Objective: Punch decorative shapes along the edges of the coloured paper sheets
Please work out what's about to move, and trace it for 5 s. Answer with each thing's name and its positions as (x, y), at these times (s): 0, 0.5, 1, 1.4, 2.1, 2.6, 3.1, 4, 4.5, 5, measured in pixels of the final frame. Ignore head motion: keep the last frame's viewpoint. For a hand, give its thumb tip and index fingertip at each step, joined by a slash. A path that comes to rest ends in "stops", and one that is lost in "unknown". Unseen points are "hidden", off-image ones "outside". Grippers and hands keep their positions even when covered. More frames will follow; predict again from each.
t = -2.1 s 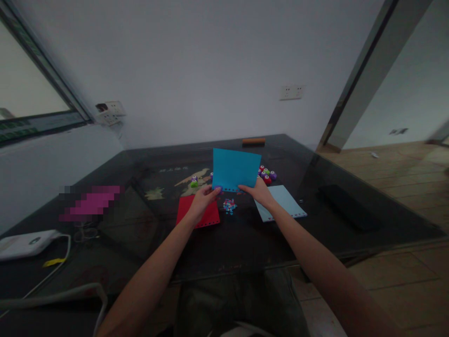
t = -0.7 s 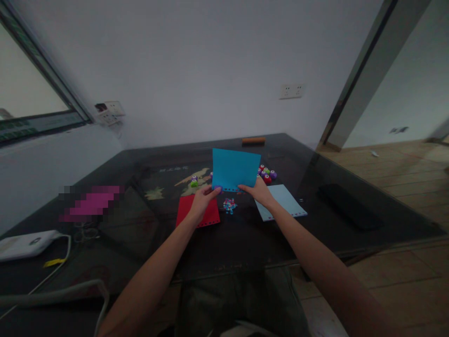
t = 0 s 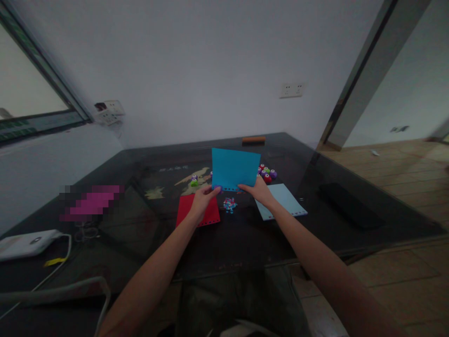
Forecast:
teal paper sheet: (235, 169) (236, 170) (240, 171) (246, 177) (246, 176) (249, 174) (252, 170) (253, 169) (256, 166) (267, 159)
purple craft punch: (217, 189) (219, 189) (220, 190) (225, 195) (228, 197) (228, 196) (225, 197) (226, 196) (223, 190) (220, 189)
left hand: (220, 189)/(222, 186) (221, 189)/(223, 187) (225, 190)/(226, 188) (231, 194)/(231, 193) (232, 196)/(231, 194) (233, 201)/(231, 194) (226, 204)/(230, 190) (223, 202)/(233, 192) (226, 193)/(225, 186) (225, 192)/(225, 185)
right hand: (238, 186)/(239, 178) (239, 185)/(239, 179) (245, 183)/(244, 174) (250, 178)/(251, 169) (251, 176)/(252, 169) (254, 174)/(255, 169) (258, 171)/(260, 165) (258, 170)/(260, 165) (262, 168)/(264, 164) (273, 163)/(276, 158)

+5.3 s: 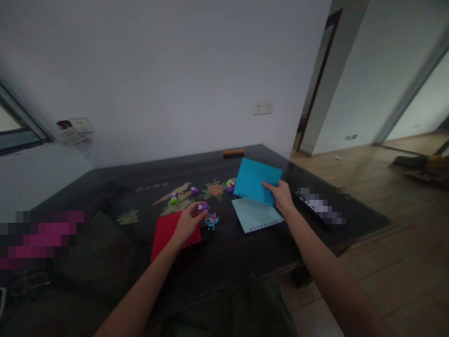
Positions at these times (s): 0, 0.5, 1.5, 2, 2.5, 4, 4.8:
teal paper sheet: (257, 181) (259, 181) (267, 174) (267, 174) (268, 174) (253, 197) (257, 207)
purple craft punch: (203, 207) (213, 205) (229, 189) (233, 188) stops
left hand: (208, 211)/(207, 204) (217, 208)/(216, 201) (231, 193)/(231, 189) (235, 193)/(235, 188) (231, 190)/(232, 185) (239, 208)/(240, 204) (241, 215)/(243, 208)
right hand: (263, 182)/(265, 179) (266, 182)/(268, 179) (276, 176)/(278, 174) (276, 176)/(278, 174) (278, 176)/(278, 173) (264, 185)/(263, 183) (266, 195)/(263, 193)

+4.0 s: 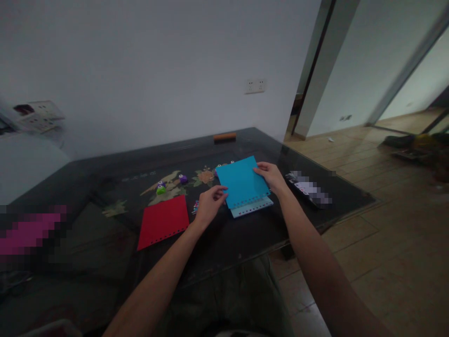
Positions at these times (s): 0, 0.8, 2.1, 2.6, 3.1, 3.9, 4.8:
teal paper sheet: (243, 183) (247, 191) (247, 196) stops
left hand: (227, 194)/(228, 190) (229, 201)/(231, 194) (235, 208)/(234, 198) (235, 208)/(234, 198) (234, 205)/(233, 196) (148, 198)/(150, 194) (162, 218)/(159, 202)
right hand: (253, 170)/(253, 167) (256, 180)/(253, 178) (258, 182)/(257, 178) (259, 182)/(255, 179) (258, 180)/(256, 178) (222, 177)/(220, 176) (173, 211)/(176, 197)

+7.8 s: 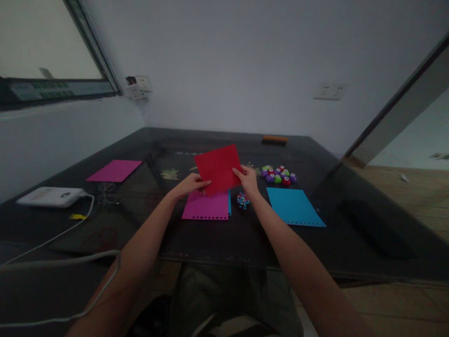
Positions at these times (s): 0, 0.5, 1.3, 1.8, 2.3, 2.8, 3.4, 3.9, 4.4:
red paper sheet: (219, 169) (219, 169) (201, 153) (200, 153) (200, 152) (204, 153) (230, 156) (231, 158) (237, 163)
purple craft punch: (230, 168) (230, 168) (230, 168) (231, 167) (231, 168) (236, 168) (259, 180) (257, 184) (258, 184)
left hand: (211, 183)/(207, 189) (213, 185)/(210, 190) (204, 172)/(204, 174) (204, 171)/(204, 173) (205, 172)/(205, 174) (207, 173)/(207, 176) (231, 177)/(228, 178) (236, 180)/(234, 177) (242, 185)/(241, 183)
right hand: (233, 169)/(232, 167) (234, 168)/(232, 166) (242, 164)/(238, 167) (229, 171)/(231, 165) (228, 172)/(231, 168) (232, 173)/(234, 168) (256, 185)/(257, 177) (257, 185)/(256, 179) (256, 185)/(256, 182)

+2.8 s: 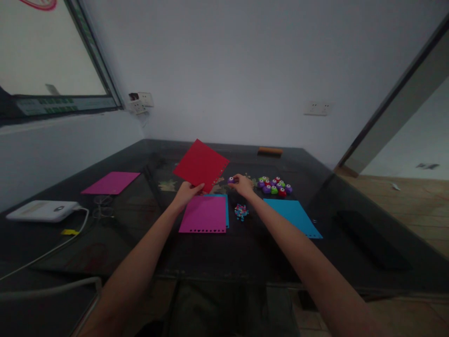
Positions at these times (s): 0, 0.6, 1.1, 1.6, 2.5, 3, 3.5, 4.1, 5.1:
red paper sheet: (202, 166) (227, 168) (227, 171) (233, 175) (234, 175) (238, 176) stops
purple craft punch: (233, 180) (256, 191) (255, 195) (256, 196) (255, 196) (251, 201) stops
left hand: (205, 185)/(205, 187) (228, 189)/(226, 190) (233, 192)/(232, 188) (239, 197)/(238, 194) (239, 197)/(240, 191) (240, 198)/(239, 192) (238, 199)/(238, 196) stops
right hand: (229, 185)/(231, 180) (252, 197)/(253, 189) (253, 197)/(253, 191) (253, 197)/(252, 194) (252, 199)/(251, 195) (248, 203)/(248, 198) stops

